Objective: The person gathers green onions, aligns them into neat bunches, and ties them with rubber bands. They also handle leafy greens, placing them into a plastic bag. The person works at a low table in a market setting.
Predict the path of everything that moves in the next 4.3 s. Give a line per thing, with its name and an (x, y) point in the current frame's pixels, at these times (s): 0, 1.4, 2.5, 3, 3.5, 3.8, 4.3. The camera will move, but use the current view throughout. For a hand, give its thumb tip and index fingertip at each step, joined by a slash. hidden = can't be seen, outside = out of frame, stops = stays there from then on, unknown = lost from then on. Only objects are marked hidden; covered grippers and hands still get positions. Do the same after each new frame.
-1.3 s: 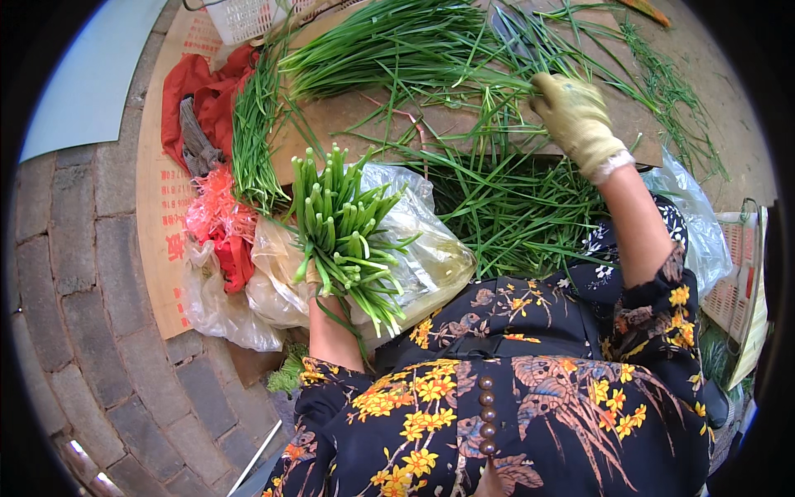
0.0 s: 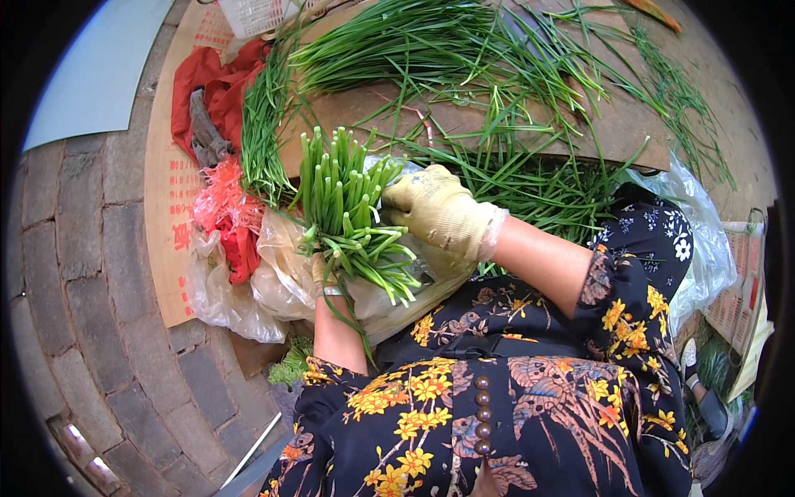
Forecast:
right hand: (391, 216)/(398, 209) (483, 254)/(479, 247) (457, 230)/(454, 219) (537, 224)/(523, 183) (429, 234)/(432, 212) (393, 235)/(400, 230) (500, 193)/(485, 154)

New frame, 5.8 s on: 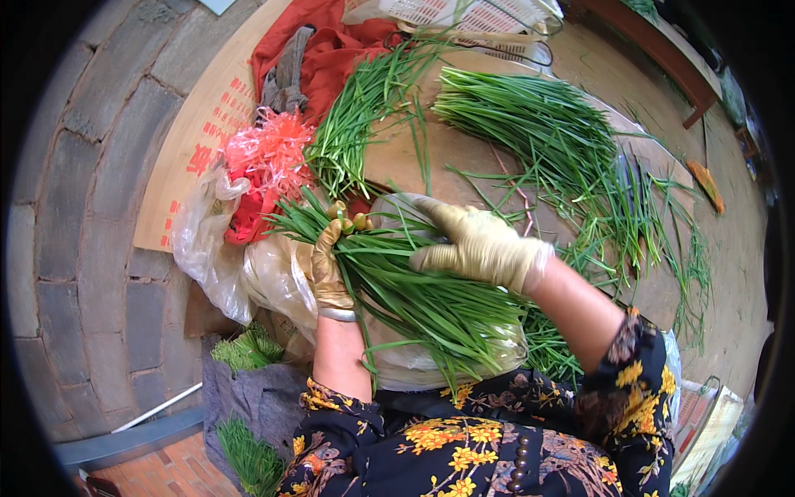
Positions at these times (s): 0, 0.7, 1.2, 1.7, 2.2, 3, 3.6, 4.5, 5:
bunch of green chives: (404, 286) (381, 279) (400, 245) (388, 236) (551, 143) (684, 373) (704, 352) (700, 353) (705, 343)
left hand: (330, 225)/(340, 217) (328, 220)/(335, 201) (300, 178)/(304, 173) (295, 181)/(299, 186) (637, 144)/(640, 95) (652, 298)/(653, 285) (643, 304)/(647, 274) (629, 353)/(619, 348) (661, 313)/(671, 283)
right hand: (418, 261)/(426, 205) (402, 274)/(398, 234) (675, 266)/(668, 258) (535, 320)/(555, 245) (531, 230)/(593, 122) (742, 375)/(736, 365) (739, 385)/(733, 363) (741, 391)/(737, 365) (738, 391)/(734, 364)

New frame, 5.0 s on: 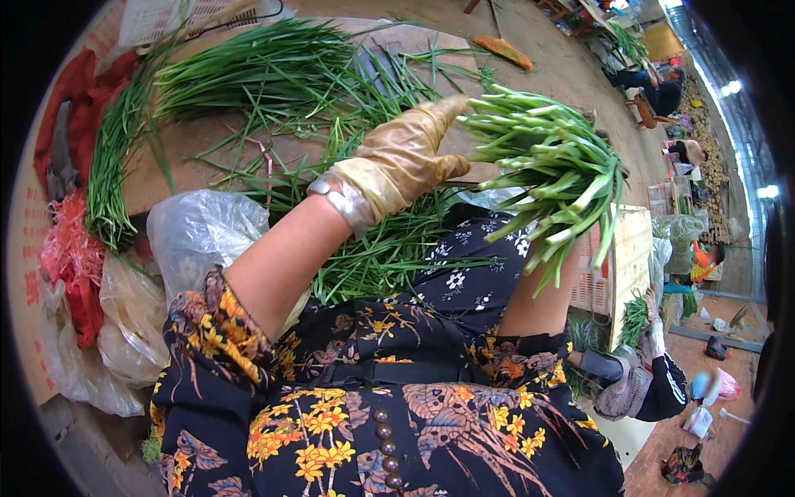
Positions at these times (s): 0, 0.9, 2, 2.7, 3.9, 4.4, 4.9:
bunch of green chives: (547, 168) (515, 178) (519, 176) (518, 182) (504, 181) (507, 185) (524, 188)
left hand: (456, 163)/(453, 129) (453, 230)/(430, 215) (431, 244)/(426, 213) (425, 239)/(432, 234) (417, 235)/(421, 230) (371, 238)/(378, 230) (362, 239)/(342, 163)
right hand: (629, 193)/(602, 170) (605, 163)/(572, 140) (622, 166)/(600, 140) (618, 168)/(593, 140) (617, 169)/(590, 133) (615, 173)/(591, 143) (616, 160)/(582, 118)

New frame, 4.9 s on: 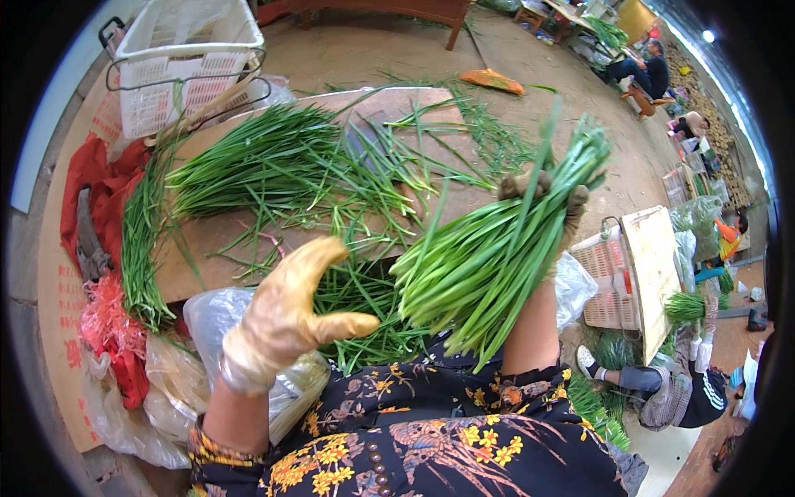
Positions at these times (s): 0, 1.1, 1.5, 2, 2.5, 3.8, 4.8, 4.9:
bunch of green chives: (503, 248) (478, 163) (471, 243) (510, 220) (260, 165) (224, 168) (246, 157) (245, 157)
large pile of green chives: (258, 159) (258, 159) (258, 159) (258, 159) (258, 159) (237, 162) (259, 155) (258, 156)
pink plastic tie string: (273, 242) (273, 242) (273, 242) (273, 242) (273, 242) (273, 242) (273, 242) (245, 257)
left hand: (358, 324)/(336, 258) (443, 307)/(409, 209) (405, 260)/(393, 199) (412, 222)/(410, 172) (200, 173)/(205, 146) (225, 178)/(214, 152) (226, 198)/(209, 149) (226, 197)/(210, 150)
right hand: (591, 195)/(550, 160) (421, 295)/(424, 240) (459, 267)/(457, 235) (403, 224)/(412, 185) (208, 203)/(210, 194) (238, 198)/(216, 161) (247, 243)/(238, 238) (235, 249)/(230, 243)

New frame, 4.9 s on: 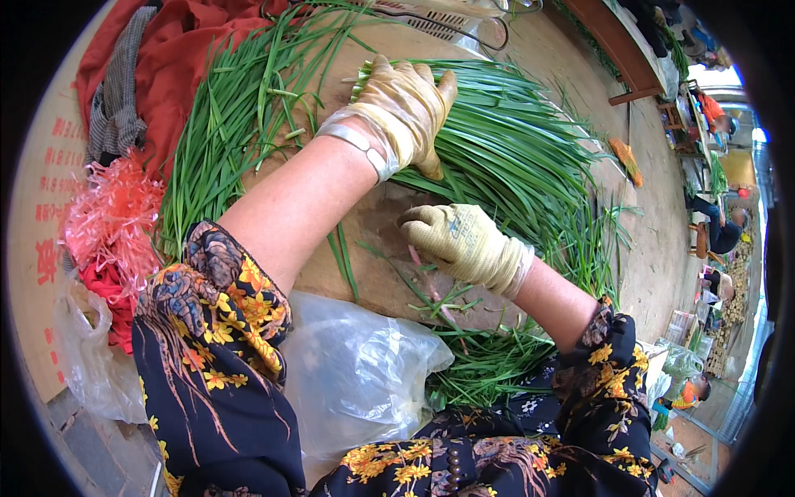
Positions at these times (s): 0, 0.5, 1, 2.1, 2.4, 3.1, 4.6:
bunch of green chives: (491, 137) (491, 135) (472, 159) (515, 182) (508, 179) (493, 199) (493, 199)
large pile of green chives: (491, 137) (490, 136) (471, 160) (513, 183) (506, 180) (493, 199) (493, 199)
pink plastic tie string: (425, 273) (386, 265) (434, 126) (438, 191) (425, 197) (414, 221) (425, 223)
left hand: (428, 163)/(438, 75) (426, 160)/(438, 76) (432, 173)/(430, 117) (427, 148)/(405, 127) (420, 155)/(413, 133) (402, 127)/(393, 133) (416, 109)/(420, 117)
right hand: (418, 258)/(415, 245) (402, 258)/(366, 219) (444, 70)/(414, 58) (444, 131)/(440, 113) (417, 116)/(421, 115) (411, 160)/(419, 143) (429, 145)/(431, 148)

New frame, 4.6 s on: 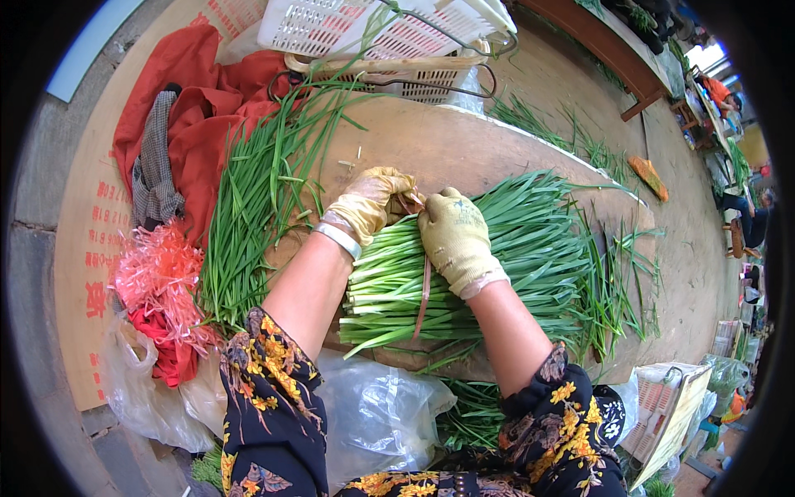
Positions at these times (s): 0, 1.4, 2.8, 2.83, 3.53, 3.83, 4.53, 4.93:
bunch of green chives: (478, 267) (478, 267) (471, 274) (471, 275) (474, 275) (473, 291) (533, 210) (428, 301)
large pile of green chives: (478, 267) (478, 267) (471, 274) (471, 275) (474, 275) (473, 291) (533, 210) (428, 301)
pink plastic tie string: (425, 283) (428, 280) (403, 311) (404, 315) (413, 292) (430, 317) (511, 260) (546, 232)
left hand: (409, 178)/(413, 185) (413, 201)/(413, 197) (395, 300)/(372, 214) (398, 304)/(371, 218) (440, 272)/(398, 211) (468, 321)/(423, 282) (518, 343)/(510, 281) (455, 331)/(455, 288)
right hand: (423, 210)/(427, 212) (410, 206)/(420, 208) (381, 419)/(385, 416) (388, 426)/(394, 421) (456, 325)/(430, 313) (473, 323)/(433, 303) (536, 322)/(547, 286) (518, 331)/(530, 270)

